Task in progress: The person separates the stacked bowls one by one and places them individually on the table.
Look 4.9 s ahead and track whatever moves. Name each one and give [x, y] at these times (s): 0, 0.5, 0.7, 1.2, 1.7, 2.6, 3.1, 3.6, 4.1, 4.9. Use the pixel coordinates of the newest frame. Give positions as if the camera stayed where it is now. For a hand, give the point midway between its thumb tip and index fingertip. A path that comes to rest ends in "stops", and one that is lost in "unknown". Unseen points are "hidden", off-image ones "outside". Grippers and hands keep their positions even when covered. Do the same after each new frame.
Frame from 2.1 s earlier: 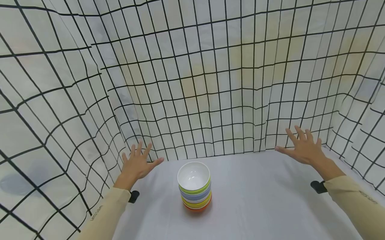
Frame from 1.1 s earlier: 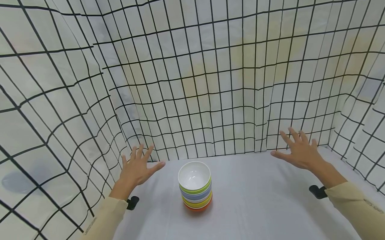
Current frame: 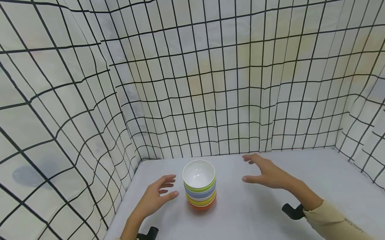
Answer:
white bowl: [199, 174] [199, 174] [199, 174] [199, 174] [198, 174] [198, 173] [203, 166] [221, 160] [237, 165] [269, 167]
left hand: [171, 183] [183, 191] [186, 192] [190, 192] stops
right hand: [235, 167] [208, 174] [202, 174] [195, 172] [192, 173] [192, 172] [196, 165] [214, 159] [231, 164] [263, 167]

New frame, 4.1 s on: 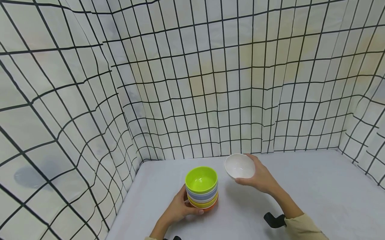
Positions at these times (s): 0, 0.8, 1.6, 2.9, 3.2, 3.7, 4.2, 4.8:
white bowl: [239, 167] [272, 169] [286, 165] [290, 156] stops
right hand: [233, 166] [266, 169] [282, 165] [286, 156] [287, 156] [294, 160] [260, 157] [213, 171]

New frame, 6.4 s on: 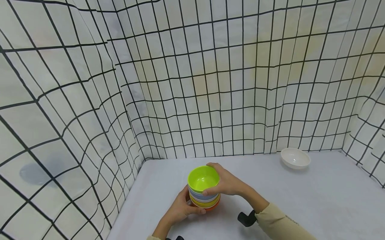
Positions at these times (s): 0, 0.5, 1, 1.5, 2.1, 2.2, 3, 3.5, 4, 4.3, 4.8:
lime green bowl: [203, 179] [204, 180] [204, 179] [204, 180] [205, 175] [205, 174] [224, 161] [240, 164] [252, 166] [258, 168] [261, 170]
right hand: [198, 176] [197, 176] [197, 176] [197, 177] [198, 172] [198, 171] [217, 160] [233, 161] [246, 165] [250, 167] [254, 169]

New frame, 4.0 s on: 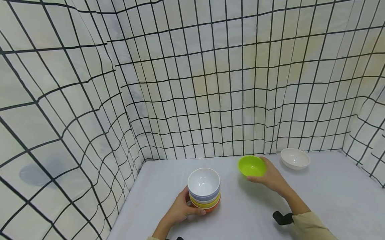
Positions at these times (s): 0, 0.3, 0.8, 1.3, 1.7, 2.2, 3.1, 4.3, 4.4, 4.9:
lime green bowl: [252, 167] [257, 168] [261, 170] [263, 167] [263, 165] [263, 162] stops
right hand: [245, 166] [250, 167] [254, 170] [255, 167] [256, 164] [256, 161] [259, 159] [265, 167] [262, 167] [217, 171]

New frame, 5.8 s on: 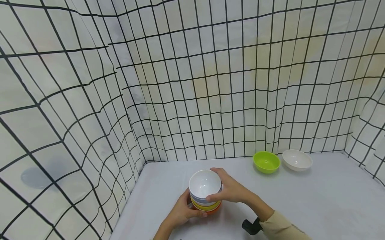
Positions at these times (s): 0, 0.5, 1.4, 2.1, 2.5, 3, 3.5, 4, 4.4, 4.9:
white bowl: [205, 184] [204, 184] [204, 184] [204, 180] [205, 177] [208, 171] [216, 167] [223, 165] [227, 165] [232, 168]
right hand: [201, 181] [198, 182] [198, 182] [198, 178] [197, 175] [202, 169] [209, 165] [216, 163] [220, 163] [225, 167]

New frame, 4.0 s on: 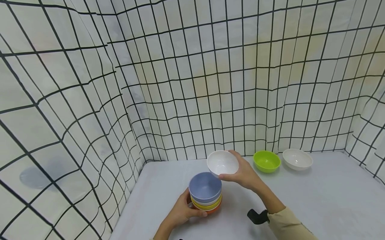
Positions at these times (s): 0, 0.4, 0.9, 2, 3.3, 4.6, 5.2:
white bowl: [223, 164] [227, 165] [232, 167] [236, 166] [237, 162] stops
right hand: [216, 162] [220, 162] [225, 166] [230, 166] [232, 161] [233, 164] [227, 172]

